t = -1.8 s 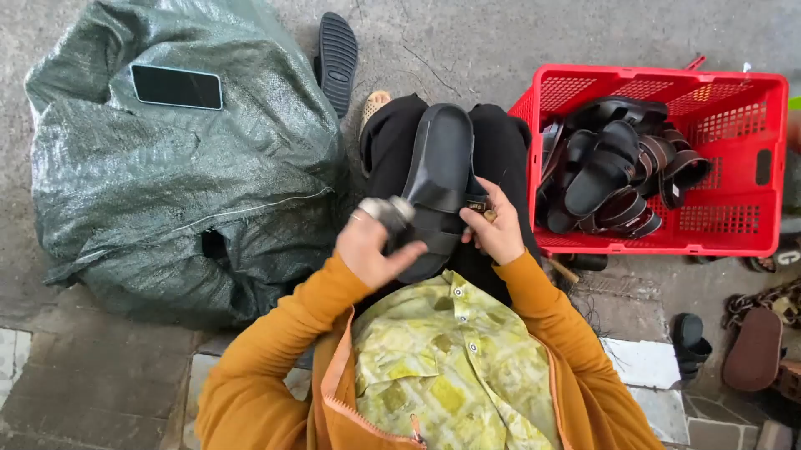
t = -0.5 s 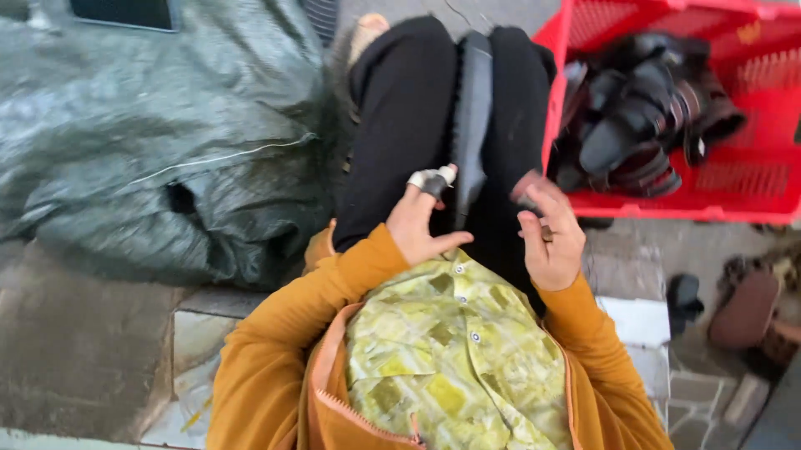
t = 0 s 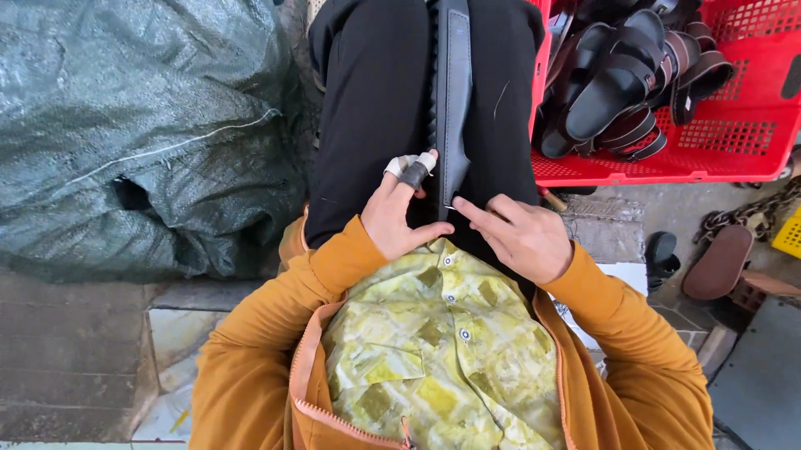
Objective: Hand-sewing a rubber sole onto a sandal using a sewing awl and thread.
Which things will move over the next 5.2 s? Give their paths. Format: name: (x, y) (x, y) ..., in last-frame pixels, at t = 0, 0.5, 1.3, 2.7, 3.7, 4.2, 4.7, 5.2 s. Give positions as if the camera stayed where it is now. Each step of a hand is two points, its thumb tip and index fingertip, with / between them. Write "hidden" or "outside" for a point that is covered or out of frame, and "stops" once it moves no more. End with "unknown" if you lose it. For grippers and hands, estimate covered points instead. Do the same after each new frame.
wooden-handled sewing awl: (482, 215) (466, 206) (455, 228) (490, 200) hidden hidden (498, 208) (579, 191)
wooden thread spool: hidden (308, 142) (308, 142) (308, 142) (267, 135) (252, 133) (221, 212) hidden
strand of black thread: hidden hidden (347, 219) (447, 181) (424, 198) (469, 176) (425, 197) (474, 192)
left hand: (458, 237)/(434, 153) (463, 227)/(441, 155) (453, 260)/(436, 232) (437, 198)/(428, 166) (413, 211)/(411, 174) (186, 132)/(193, 130) outside (220, 168)/(169, 149)
right hand: (475, 222)/(452, 200) (473, 213)/(451, 194) (432, 236)/(416, 225) (480, 206)/(485, 186) (494, 210)/(464, 195) (697, 152)/(713, 130) (472, 213)/(476, 181) (552, 186)/(566, 149)

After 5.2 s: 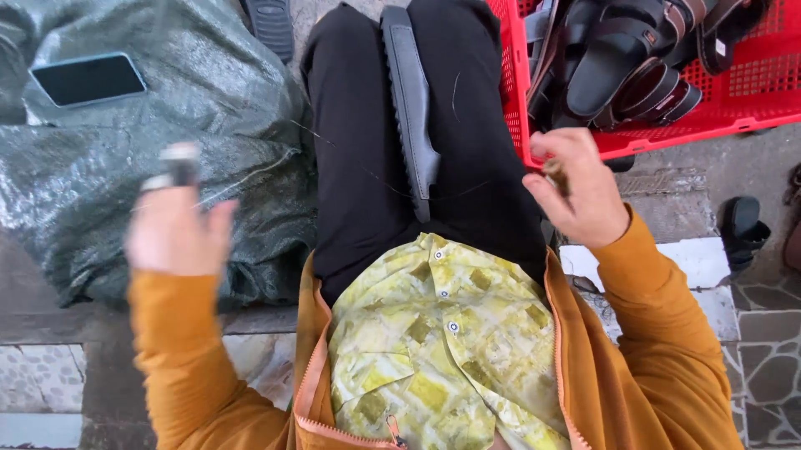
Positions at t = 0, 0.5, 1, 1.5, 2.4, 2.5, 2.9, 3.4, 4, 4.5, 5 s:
black rubber sandal: (411, 112) (415, 118) (421, 110) (430, 114) (408, 117) (409, 118) (403, 120) (417, 127) stops
wooden-handled sewing awl: (556, 176) (468, 197) (439, 203) (463, 219) (471, 233) (472, 235) (477, 229) (488, 242) (500, 259) (462, 210) (458, 208)
strand of black thread: (461, 194) (342, 159) (343, 171) (344, 182) (453, 187) (449, 190) (439, 227) (479, 221) (393, 191) (387, 154) (355, 161)
left hand: (233, 204)/(193, 194) (435, 222)/(410, 180) (440, 221)/(417, 179) (439, 231)/(416, 211) (444, 222)/(439, 204) (437, 227)/(432, 221) (444, 245)/(433, 241) (442, 236)/(404, 213) (405, 181)/(419, 211) (398, 183)/(381, 133) (446, 234)/(416, 184)
right hand: (528, 176)/(533, 137) (463, 202)/(432, 193) (449, 206)/(438, 196) (456, 226)/(456, 210) (520, 220)/(478, 206) (483, 237)/(456, 211) (453, 237)/(444, 225) (728, 204)/(741, 209) (484, 255)/(465, 250) (478, 213)/(451, 197) (464, 210)/(432, 202)

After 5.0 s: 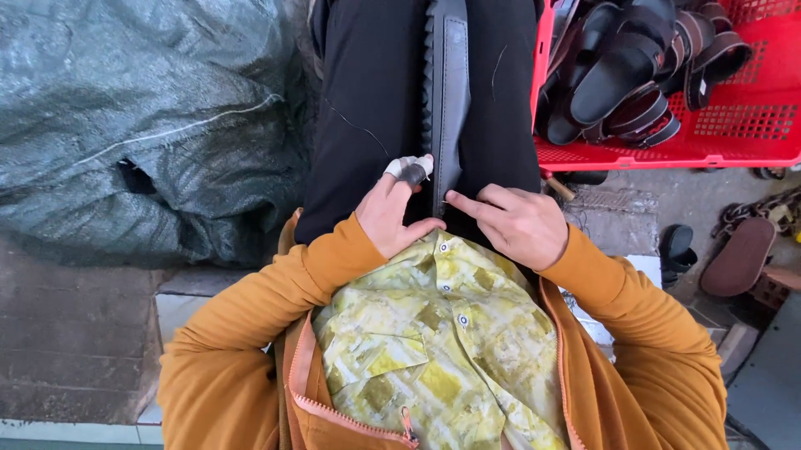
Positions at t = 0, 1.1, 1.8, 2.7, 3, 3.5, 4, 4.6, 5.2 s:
wooden-handled sewing awl: (476, 205) (454, 199) hidden (468, 214) (478, 225) (499, 245) (490, 208) (458, 210) (484, 231)
strand of black thread: (369, 134) (352, 136) (327, 178) (345, 190) (463, 206) (445, 200) (424, 193) (380, 187) (338, 181)
left hand: (458, 231)/(433, 171) (455, 224)/(438, 163) (431, 207)/(428, 184) (448, 232)/(428, 242) (437, 241)/(432, 235) (420, 183)/(443, 191) (428, 201)/(426, 151) (435, 239)/(424, 221) (449, 218)/(452, 213)
right hand: (482, 208)/(448, 194) (460, 207)/(455, 196) (476, 215)/(451, 196) (476, 215)/(466, 208) (724, 169)/(729, 148) (485, 249)/(471, 235) (486, 214)/(458, 197) (456, 215)/(463, 206) (506, 227)/(483, 211)

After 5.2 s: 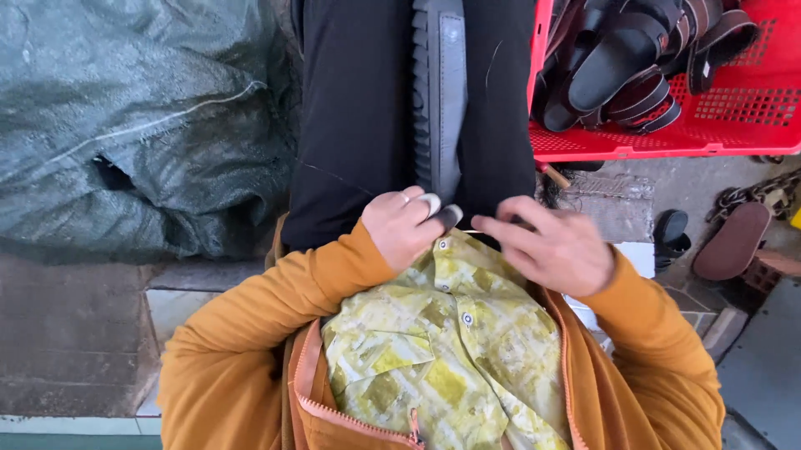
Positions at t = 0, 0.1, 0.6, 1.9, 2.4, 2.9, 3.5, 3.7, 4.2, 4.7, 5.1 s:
black rubber sandal: (439, 103) (450, 105) (454, 106) (449, 105) (454, 98) (458, 92) (445, 109) (448, 109) (459, 125) (456, 115) (454, 98)
wooden-handled sewing awl: (488, 231) (484, 217) hidden (492, 206) (457, 205) (482, 205) (487, 225) (488, 231) (492, 247) (492, 217) (457, 203)
strand of black thread: (335, 179) (346, 180) (497, 217) (343, 138) (331, 159) (322, 175) (332, 181) (346, 204) (425, 193) (513, 181) (498, 171)
left hand: (452, 218)/(455, 213) (454, 232)/(456, 225) (436, 230)/(413, 198) (449, 226)/(429, 169) (449, 219)/(426, 186) (441, 213)/(433, 188) (443, 237)/(424, 234) (440, 237)/(412, 233) (412, 112)/(440, 137) (450, 232)/(432, 161) (443, 222)/(424, 192)
right hand: (510, 228)/(488, 211) (493, 224)/(483, 212) (601, 208)/(591, 184) (489, 212)/(457, 192) (461, 213)/(457, 197) (479, 216)/(463, 200) (650, 175)/(642, 166) (641, 187)/(626, 163) (482, 245)/(466, 234) (491, 222)/(459, 201) (461, 212)/(459, 194)

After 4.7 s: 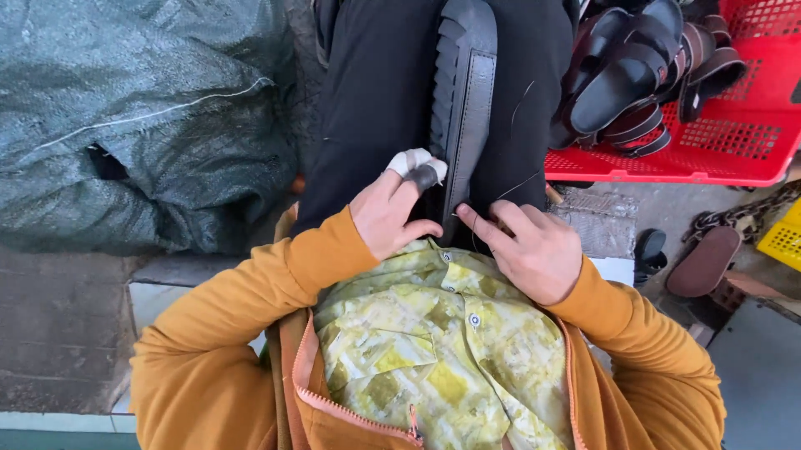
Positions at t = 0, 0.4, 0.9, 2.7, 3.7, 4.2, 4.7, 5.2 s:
black rubber sandal: (463, 119) (461, 101) (465, 104) (460, 117) (463, 116) (469, 113) (455, 112) (462, 113)
wooden-handled sewing awl: (493, 222) (457, 207) (567, 221) hidden (500, 214) (469, 209) (523, 232) (617, 204)
strand of black thread: (516, 188) (501, 177) (491, 214) hidden (342, 132) (331, 164) (322, 192) (501, 219)
left hand: (451, 236)/(435, 164) (443, 225)/(425, 194) (453, 218)/(445, 202) (432, 231)/(419, 200) (456, 231)/(438, 164) (442, 245)/(430, 237) (458, 223)/(468, 208) (462, 230)/(447, 233)
right hand: (491, 227)/(460, 205) (460, 216)/(459, 198) (543, 229)/(511, 200) unknown

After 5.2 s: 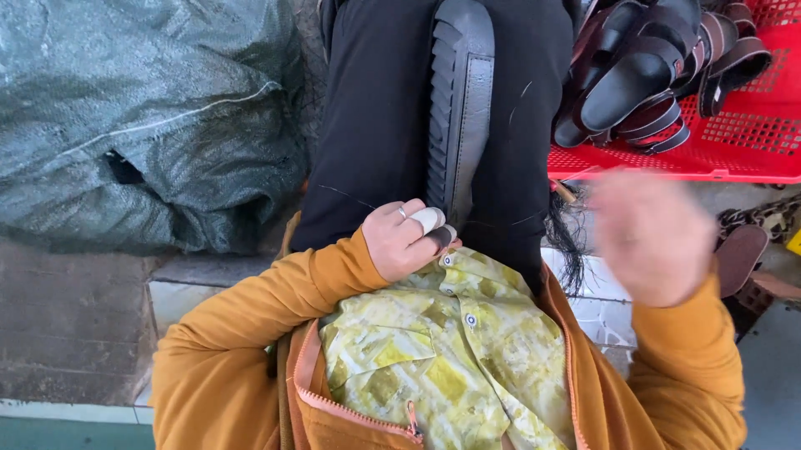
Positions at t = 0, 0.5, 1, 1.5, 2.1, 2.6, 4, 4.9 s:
wooden-handled sewing awl: (621, 208) (735, 175) (516, 257) (509, 220) (477, 212) (520, 249) hidden (513, 213)
strand of black thread: (501, 224) (506, 207) (433, 173) (349, 134) hidden hidden (499, 211) (341, 143)
left hand: (460, 236)/(446, 238) (456, 245)/(447, 226) (434, 150)/(463, 160) (458, 235)/(444, 159) (443, 250)/(441, 227) (466, 229)/(477, 215) (442, 239)/(424, 200) (447, 217)/(449, 142)
right hand: (603, 205)/(596, 185) (693, 186)/(692, 186) (498, 250)/(484, 235) (502, 221)/(472, 200) (475, 220)/(476, 199) (543, 240)/(508, 223) (715, 163)/(722, 143) (504, 215)/(476, 193)

